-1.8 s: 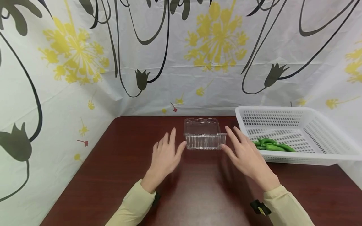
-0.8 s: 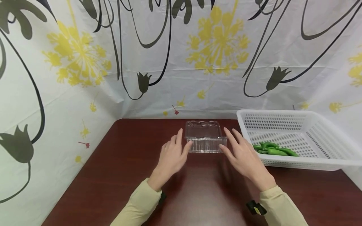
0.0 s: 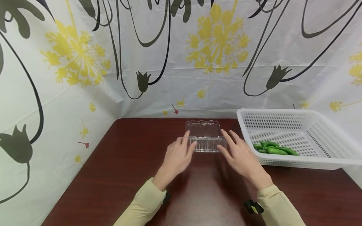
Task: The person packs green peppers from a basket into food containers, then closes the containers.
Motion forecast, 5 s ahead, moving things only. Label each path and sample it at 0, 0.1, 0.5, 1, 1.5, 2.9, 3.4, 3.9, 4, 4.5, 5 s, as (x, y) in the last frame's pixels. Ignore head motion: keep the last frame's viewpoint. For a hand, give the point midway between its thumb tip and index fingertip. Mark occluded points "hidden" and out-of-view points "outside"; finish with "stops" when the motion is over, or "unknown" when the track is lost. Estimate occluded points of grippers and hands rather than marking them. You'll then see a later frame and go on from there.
clear plastic clamshell container: (205, 137) (205, 138) (204, 138) (203, 137) (204, 138) (202, 142) (201, 143) stops
left hand: (195, 137) (196, 137) (197, 139) (196, 138) (196, 139) (193, 151) (191, 156) (191, 157) (191, 157) (188, 150) (186, 152)
right hand: (223, 139) (223, 139) (221, 141) (221, 142) (221, 142) (221, 148) (222, 149) (224, 151) stops

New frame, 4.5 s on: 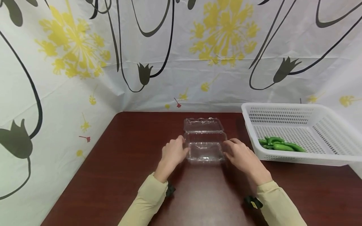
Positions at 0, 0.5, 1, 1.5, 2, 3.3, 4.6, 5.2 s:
right hand: (228, 148) (228, 148) (229, 145) (233, 141) (238, 135) (262, 129) (268, 133) (269, 135)

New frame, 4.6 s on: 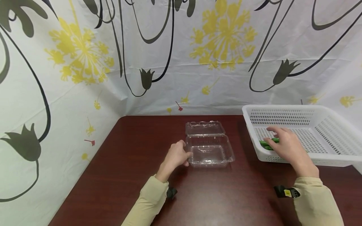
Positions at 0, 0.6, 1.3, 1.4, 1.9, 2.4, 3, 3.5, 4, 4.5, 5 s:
green pepper: hidden hidden hidden hidden (276, 144) (279, 143) hidden hidden hidden (279, 136) (275, 134)
right hand: (269, 134) (270, 136) (271, 138) (270, 138) (272, 141) (278, 144) (274, 140) (272, 136) (271, 133) (270, 131) (268, 131)

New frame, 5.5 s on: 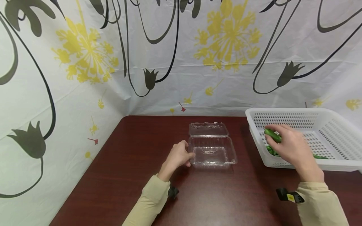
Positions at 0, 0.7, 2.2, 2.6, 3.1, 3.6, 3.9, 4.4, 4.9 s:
green pepper: (275, 136) (264, 139) (248, 142) (243, 144) (239, 144) (234, 146) (231, 148) (229, 149) (228, 151)
right hand: (270, 133) (260, 136) (245, 140) (241, 142) (236, 143) (232, 145) (231, 147) (229, 149) (228, 151)

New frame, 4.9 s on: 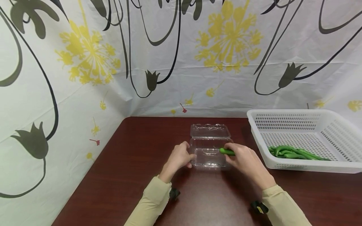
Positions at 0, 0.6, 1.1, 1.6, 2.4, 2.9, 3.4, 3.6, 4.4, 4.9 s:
green pepper: (230, 153) (227, 153) (226, 154) (226, 155) (223, 156) (221, 157) (218, 158) (217, 159) (214, 162) (214, 162)
right hand: (229, 152) (227, 153) (226, 154) (226, 154) (221, 156) (220, 157) (219, 157) (218, 159) (217, 161) (217, 161)

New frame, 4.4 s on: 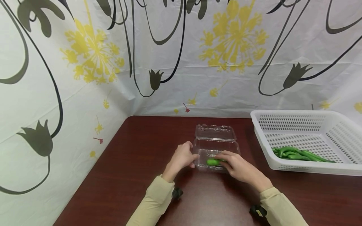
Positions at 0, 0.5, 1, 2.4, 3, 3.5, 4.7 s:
right hand: (220, 161) (220, 162) (220, 163) (221, 163) (220, 161) (221, 159) (229, 150)

